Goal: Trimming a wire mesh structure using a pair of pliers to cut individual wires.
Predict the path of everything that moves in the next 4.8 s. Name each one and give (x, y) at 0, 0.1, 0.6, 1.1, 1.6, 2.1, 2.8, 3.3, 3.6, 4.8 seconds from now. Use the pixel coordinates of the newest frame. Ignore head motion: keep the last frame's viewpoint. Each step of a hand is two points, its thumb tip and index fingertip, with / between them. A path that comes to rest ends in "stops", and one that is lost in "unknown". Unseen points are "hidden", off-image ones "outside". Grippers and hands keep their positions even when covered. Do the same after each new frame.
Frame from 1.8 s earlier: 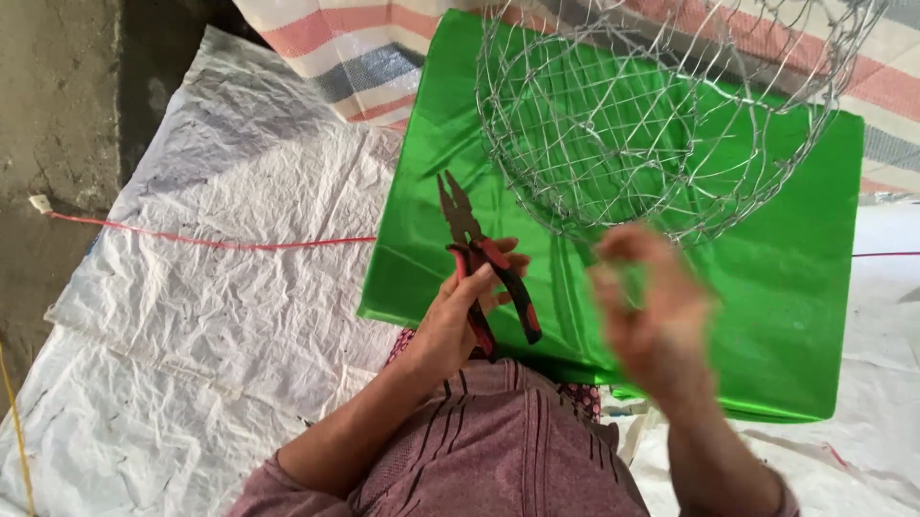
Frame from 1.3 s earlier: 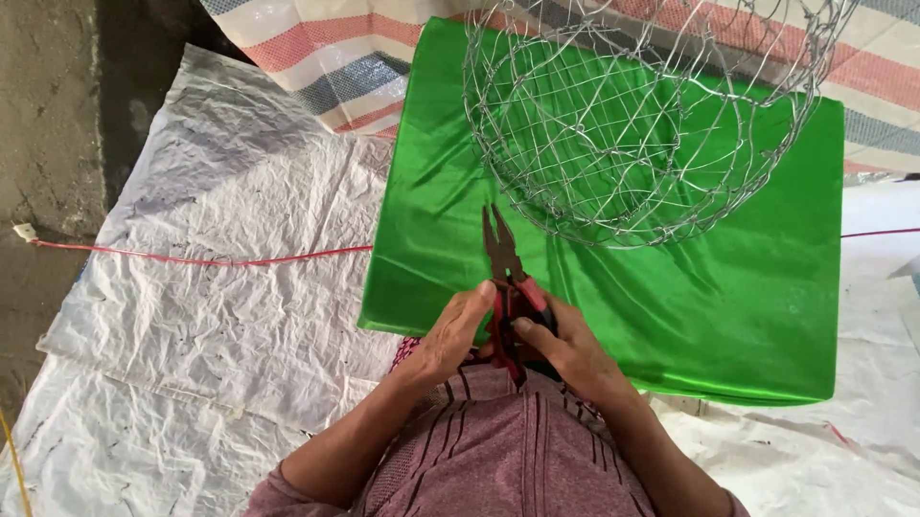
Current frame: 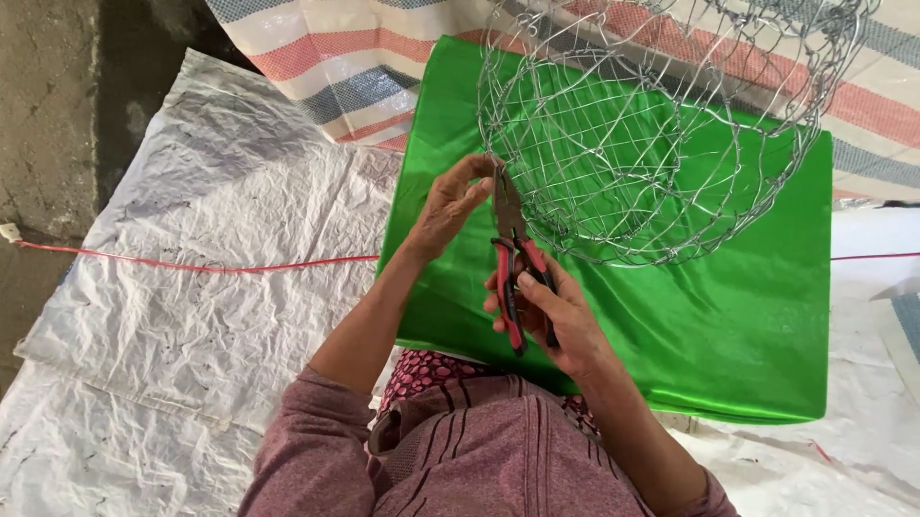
red and black pliers: (516, 251) (517, 251) (516, 255) (539, 310) (794, 241) (816, 241) (859, 113) (876, 205) (723, 276) (683, 266)
wire mesh basket: (664, 118) (665, 118) (663, 111) (673, 98) (661, 114) (683, 93) (712, 105) (659, 76) (640, 75) (623, 78)
left hand: (494, 179)/(503, 165) (496, 180)/(504, 165) (472, 154)/(474, 137) outside outside outside outside (677, 7)/(695, 14) (662, 36)/(671, 51) (707, 147)/(725, 102)
right hand: (529, 277)/(512, 263) (529, 276)/(512, 263) (529, 279)/(512, 269) (555, 351)/(536, 319) (772, 267)/(782, 246) (790, 266)/(801, 242) (831, 124)/(848, 110) (823, 244)/(847, 206) (728, 315)/(706, 278) (673, 288)/(666, 266)

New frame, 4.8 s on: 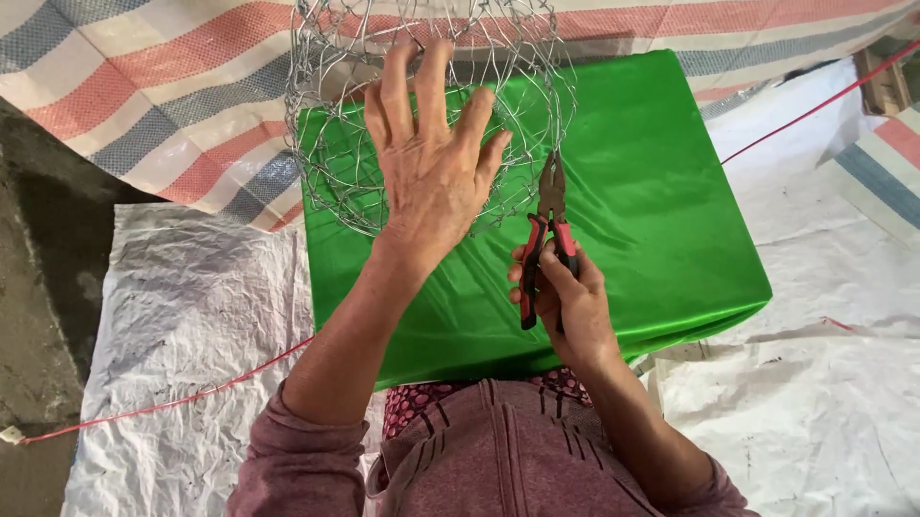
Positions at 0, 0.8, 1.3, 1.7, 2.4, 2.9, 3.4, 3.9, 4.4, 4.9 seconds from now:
red and black pliers: (551, 233) (544, 280) (533, 274) (532, 268) (527, 266) stops
wire mesh basket: (431, 98) (430, 100) (429, 105) (427, 106) (424, 110) (424, 111) (427, 115) stops
left hand: (505, 130)/(484, 94) (508, 113)/(477, 90) (492, 115)/(471, 96) (491, 114)/(471, 96) (489, 113)/(470, 96) (485, 111)/(470, 96) (489, 110)/(475, 91) (494, 114)/(479, 92) stops
right hand: (549, 256)/(539, 238) (548, 303)/(526, 284) (544, 295)/(521, 279) (537, 287)/(518, 271) (525, 291)/(519, 278) (525, 291)/(520, 263) (523, 288)/(509, 286) (531, 288)/(510, 271) (525, 285)/(510, 269) (527, 280)/(509, 264)

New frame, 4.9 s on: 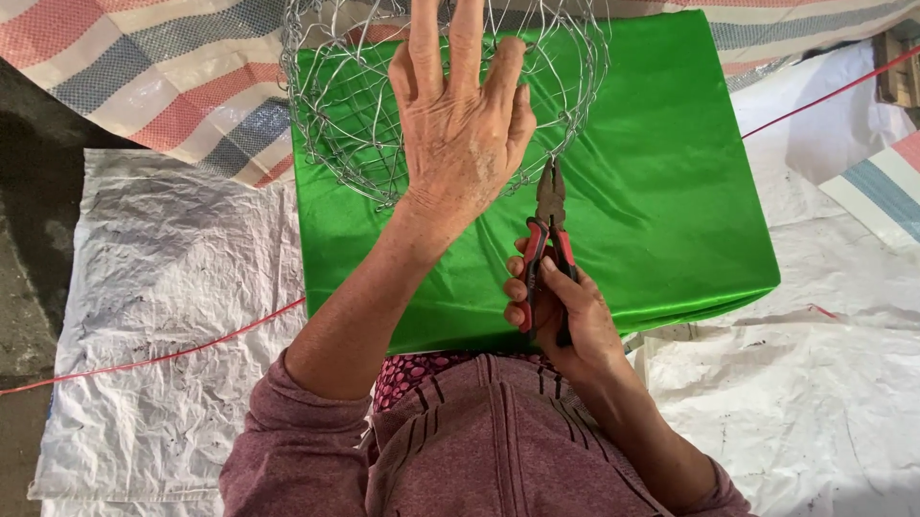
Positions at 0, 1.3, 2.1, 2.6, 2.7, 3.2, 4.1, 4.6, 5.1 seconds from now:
red and black pliers: (548, 238) (558, 232) (566, 219) (567, 212) (566, 212) (568, 213) (563, 212) (569, 203) (570, 206)
wire mesh basket: (446, 75) (457, 32) (437, 39) (434, 43) (432, 47) stops
left hand: (518, 78)/(512, 47) (499, 72)/(499, 43) (482, 87)/(486, 52) (477, 90)/(478, 53) (477, 92)/(478, 53) (466, 85)/(472, 55) (475, 89)/(479, 55) stops
right hand: (545, 259)/(525, 241) (559, 258)/(539, 237) (569, 244)/(544, 221) (572, 236)/(545, 213) (568, 237)/(544, 213) (565, 237)/(550, 217) (560, 240)/(544, 218) (578, 230)/(551, 197) (573, 232)/(550, 202)

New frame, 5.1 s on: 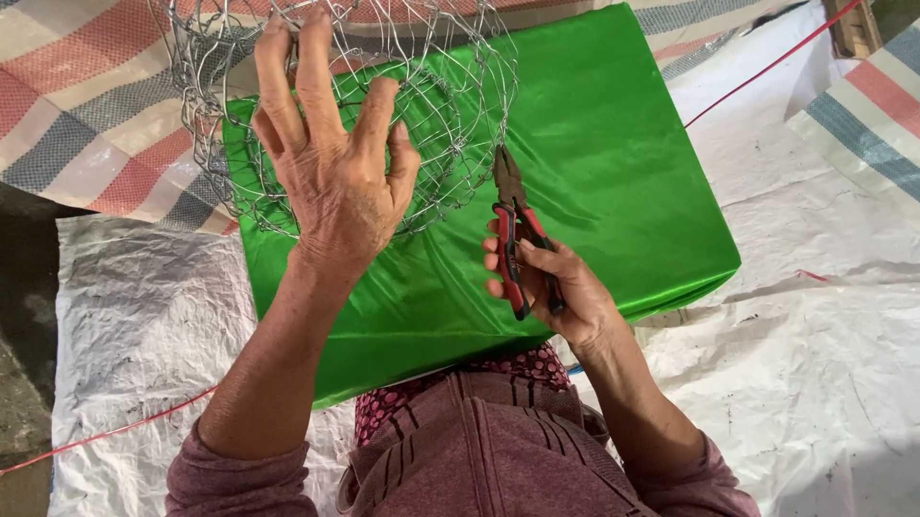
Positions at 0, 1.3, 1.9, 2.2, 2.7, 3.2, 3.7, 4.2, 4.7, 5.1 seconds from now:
red and black pliers: (516, 221) (535, 259) (520, 256) (507, 255) (491, 267) (489, 268) (482, 265) (492, 309) (491, 328) (459, 328)
wire mesh basket: (342, 98) (346, 102) (354, 107) (354, 104) (357, 110) (359, 111) (358, 112) (371, 116) (346, 108) (346, 108)
left hand: (390, 123)/(387, 88) (391, 114)/(389, 83) (391, 110)/(390, 76) (395, 109)/(392, 73) (396, 106)/(389, 72) (397, 104)/(391, 70) (397, 101)/(392, 45) (408, 100)/(395, 43) (382, 106)/(346, 62) (326, 250)/(306, 235)
right hand: (522, 246)/(498, 219) (543, 284)/(517, 261) (522, 285)/(510, 262) (514, 290)/(499, 268) (500, 299)/(486, 282) (489, 297)/(480, 283) (480, 295)/(472, 281) (505, 339)/(491, 320) (505, 361)/(495, 346) (475, 360)/(464, 347)

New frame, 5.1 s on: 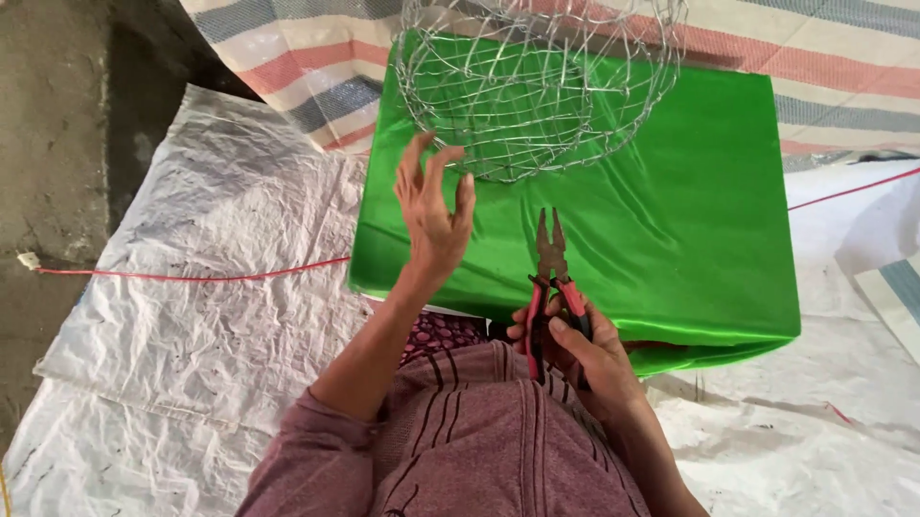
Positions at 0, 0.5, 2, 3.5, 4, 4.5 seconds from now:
red and black pliers: (552, 292) (506, 247) (507, 221) (496, 240) (493, 238) (486, 247)
wire mesh basket: (535, 65) (535, 65) (532, 48) (532, 60) (524, 61) (523, 47)
left hand: (470, 172)/(461, 151) (446, 181)/(452, 162) (448, 168)/(453, 173) (453, 175)/(460, 170) (448, 167)/(453, 172) (433, 176)/(437, 162)
right hand: (554, 325)/(548, 310) (517, 273)/(508, 266) (530, 243)/(522, 241) (512, 258)/(499, 252) (499, 261)/(498, 252) (495, 269)/(492, 266)

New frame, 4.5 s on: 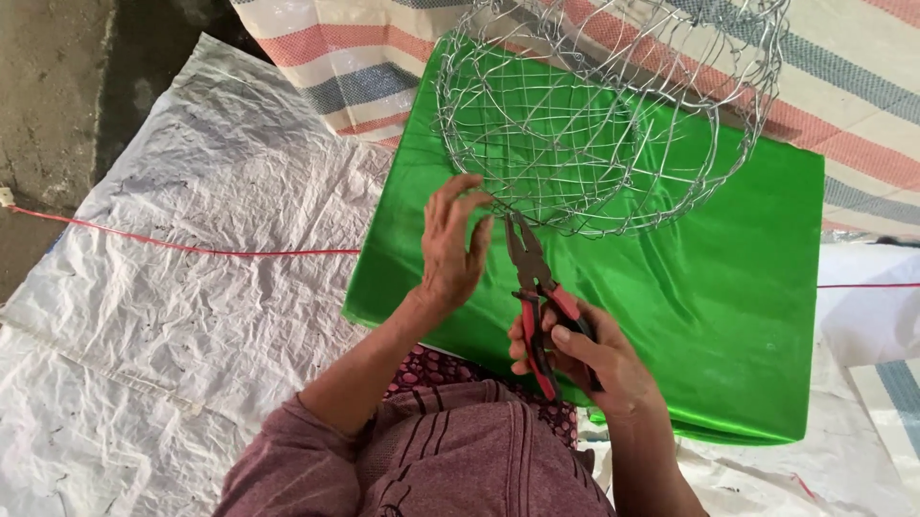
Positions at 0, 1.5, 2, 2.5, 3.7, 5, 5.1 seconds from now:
red and black pliers: (539, 300) (541, 270) (536, 265) (531, 261) (541, 249) (529, 255) (530, 254)
wire mesh basket: (608, 101) (605, 97) (603, 103) (607, 91) (600, 98) (632, 101) (633, 101)
left hand: (488, 213)/(494, 198) (505, 186)/(510, 217) (506, 187)/(509, 218) (499, 182)/(508, 210) (504, 185)/(513, 213) (486, 161)/(506, 164) (489, 162)/(507, 170)
right hand: (547, 326)/(541, 320) (559, 293)/(546, 289) (552, 289)/(539, 286) (537, 282)/(537, 286) (552, 280)/(544, 274) (550, 284)/(532, 277) (552, 284)/(533, 275)

